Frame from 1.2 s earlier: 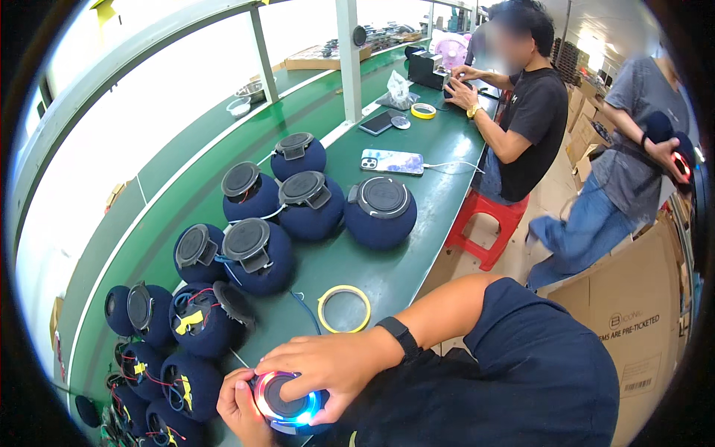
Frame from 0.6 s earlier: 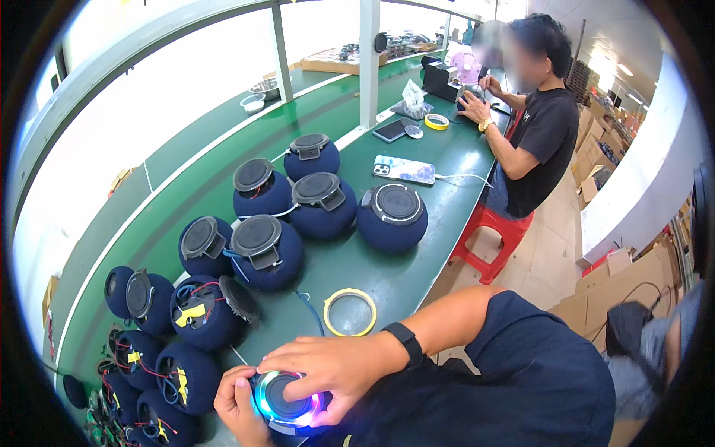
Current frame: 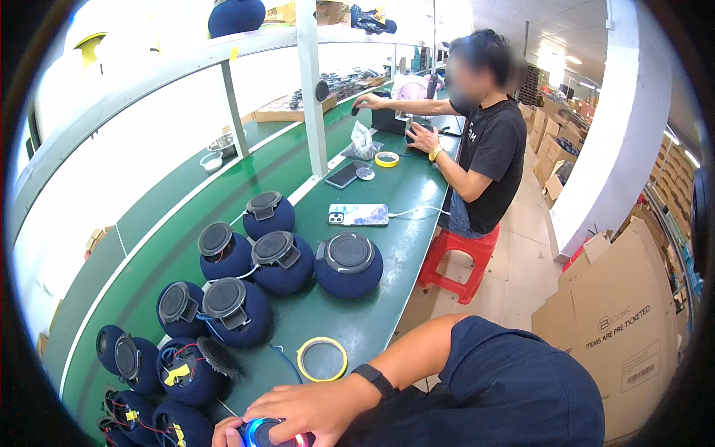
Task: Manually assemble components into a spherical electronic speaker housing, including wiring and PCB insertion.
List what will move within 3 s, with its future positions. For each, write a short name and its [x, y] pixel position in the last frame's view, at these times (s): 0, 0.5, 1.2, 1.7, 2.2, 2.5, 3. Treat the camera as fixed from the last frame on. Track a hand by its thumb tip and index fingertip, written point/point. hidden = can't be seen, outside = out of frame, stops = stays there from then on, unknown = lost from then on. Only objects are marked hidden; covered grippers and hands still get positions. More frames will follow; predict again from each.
navy spherical speaker with LED ring: [271, 436] [265, 430] [277, 443] [288, 436] [291, 443] [347, 376] [420, 242]
left hand: [229, 427]/[240, 421] [227, 426]/[238, 420] [223, 425]/[237, 423] [220, 420]/[239, 407] [213, 422]/[240, 409] [240, 422]/[247, 411] [268, 422]/[257, 413]
right hand: outside outside outside/[283, 439] outside/[261, 402] outside/[264, 415] [393, 420]/[353, 318] [417, 254]/[434, 207]

